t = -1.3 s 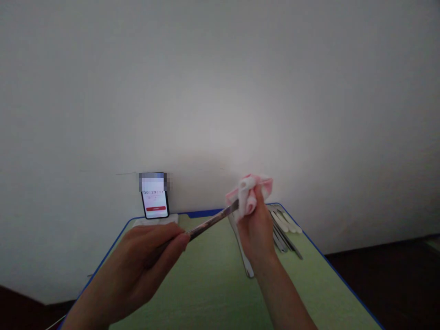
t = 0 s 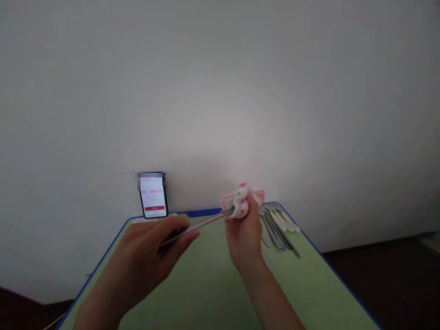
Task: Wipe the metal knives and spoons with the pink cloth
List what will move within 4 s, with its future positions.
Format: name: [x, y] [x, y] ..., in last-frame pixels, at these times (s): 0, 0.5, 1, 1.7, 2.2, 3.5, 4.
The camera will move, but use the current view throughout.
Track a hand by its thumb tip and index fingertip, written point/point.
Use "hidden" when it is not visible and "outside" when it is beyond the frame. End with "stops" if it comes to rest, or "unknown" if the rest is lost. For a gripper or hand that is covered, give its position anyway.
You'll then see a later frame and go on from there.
metal table knife: [213, 219] [230, 209] [235, 204] [228, 198] [218, 223] [218, 210] [218, 221]
pink and white cloth: [241, 201] [225, 203] [226, 203] [213, 207] [235, 199] [213, 205] [255, 200]
left hand: [196, 233]/[191, 228] [208, 236]/[213, 220] [205, 235]/[200, 235] [202, 236]/[197, 238] [191, 253]/[181, 266] [197, 264]/[201, 264] [181, 243]/[182, 248]
right hand: [248, 191]/[243, 203] [233, 191]/[223, 209] [234, 190]/[226, 209] [215, 197]/[213, 221] [245, 185]/[232, 193] [215, 194]/[209, 210] [264, 185]/[260, 186]

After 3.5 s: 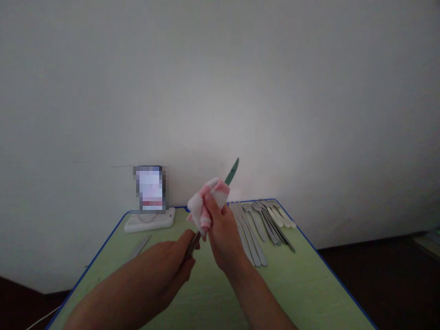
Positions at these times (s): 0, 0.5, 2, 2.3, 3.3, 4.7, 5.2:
metal table knife: [213, 206] [213, 217] [224, 227] [213, 227] [223, 205] [220, 221] [214, 223]
pink and white cloth: [208, 202] [251, 197] hidden [228, 206] [220, 205] [245, 197] [227, 205]
left hand: [191, 260]/[195, 259] [175, 239]/[176, 243] [202, 247]/[191, 257] [198, 246]/[187, 257] [212, 230]/[208, 248] [191, 249]/[176, 267] [199, 245]/[183, 261]
right hand: [210, 190]/[204, 206] [261, 182]/[256, 183] unknown

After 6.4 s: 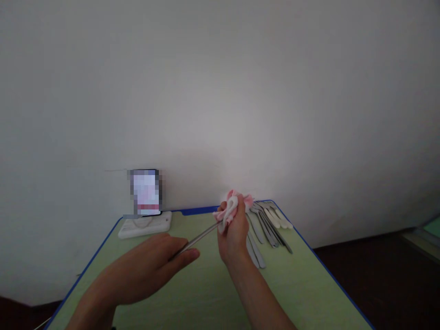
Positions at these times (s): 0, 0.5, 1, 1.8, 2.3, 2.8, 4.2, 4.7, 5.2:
metal table knife: [211, 229] [214, 216] [215, 226] [222, 224] [219, 214] [216, 221] [212, 218] [211, 221] [220, 228]
pink and white cloth: [230, 207] [210, 213] [249, 201] [231, 207] [213, 212] hidden [222, 207] [247, 202] [240, 206]
left hand: [200, 250]/[180, 269] [209, 239]/[199, 257] [197, 246]/[185, 259] [211, 246]/[193, 263] [213, 238]/[200, 255] [194, 238]/[176, 262] [197, 239]/[180, 260] [192, 236]/[184, 248] [200, 249]/[190, 260]
right hand: [241, 193]/[229, 198] [215, 197]/[204, 220] [256, 184]/[252, 190] [239, 189]/[230, 197] [219, 195]/[211, 209] unknown

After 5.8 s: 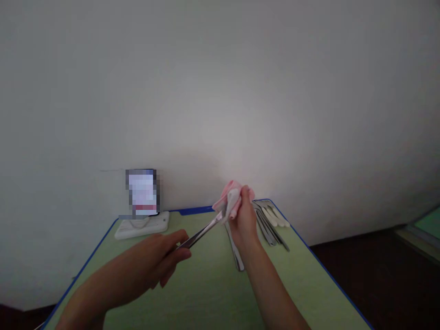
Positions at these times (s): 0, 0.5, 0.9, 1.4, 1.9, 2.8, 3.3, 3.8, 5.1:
metal table knife: [213, 223] [213, 218] [214, 209] [193, 224] [182, 237] [167, 245] [173, 240] [170, 251] [175, 231]
pink and white cloth: [231, 199] [217, 205] [204, 211] [186, 234] [181, 244] [183, 250] [181, 240] [181, 261] [190, 243]
left hand: [193, 249]/[182, 263] [193, 242]/[187, 254] [178, 230]/[178, 239] [177, 210]/[178, 200] [180, 209]/[188, 203] [164, 203]/[171, 209] [175, 215]/[173, 212] [168, 209]/[163, 207] [143, 194]/[141, 228]

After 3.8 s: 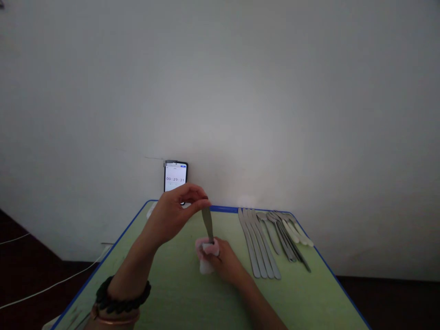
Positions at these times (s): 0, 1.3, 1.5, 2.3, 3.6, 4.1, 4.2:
metal table knife: [211, 239] [218, 222] [219, 228] [219, 224] stops
pink and white cloth: [206, 252] [222, 237] [223, 241] [221, 232] stops
left hand: [212, 201]/[206, 199] [196, 184]/[189, 213] [206, 201]/[187, 236] [200, 193]/[185, 227] [197, 194]/[186, 230] [195, 191]/[186, 222] [193, 190]/[186, 219]
right hand: [202, 251]/[203, 259] [210, 239]/[217, 247] [207, 244]/[216, 253] [218, 235]/[217, 236] [219, 231]/[220, 235] [215, 235]/[215, 237] [217, 236]/[216, 236]

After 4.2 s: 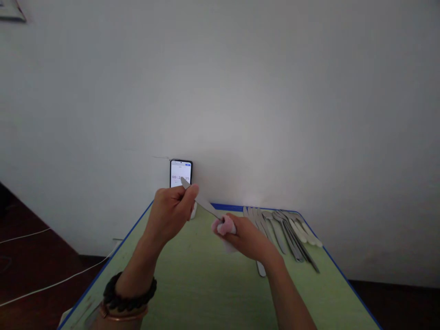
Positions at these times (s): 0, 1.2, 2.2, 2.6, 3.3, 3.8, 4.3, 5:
metal table knife: [220, 218] [218, 211] [212, 194] [206, 189] [215, 206] [218, 225] [214, 230] [218, 229]
pink and white cloth: [225, 228] [229, 225] [229, 222] [235, 221] [248, 209] [238, 209] [226, 220] [226, 217]
left hand: [196, 185]/[189, 213] [194, 179]/[198, 187] [225, 197]/[225, 198] [218, 190]/[219, 193] [222, 209]/[224, 214] [224, 225]/[218, 239] [216, 232]/[212, 245] [220, 235]/[218, 245]
right hand: [221, 232]/[220, 232] [225, 230]/[223, 227] [224, 224]/[224, 227] [231, 220]/[230, 225] [254, 196]/[251, 208] [252, 198]/[242, 199] [233, 212]/[228, 211] [236, 211]/[231, 213]

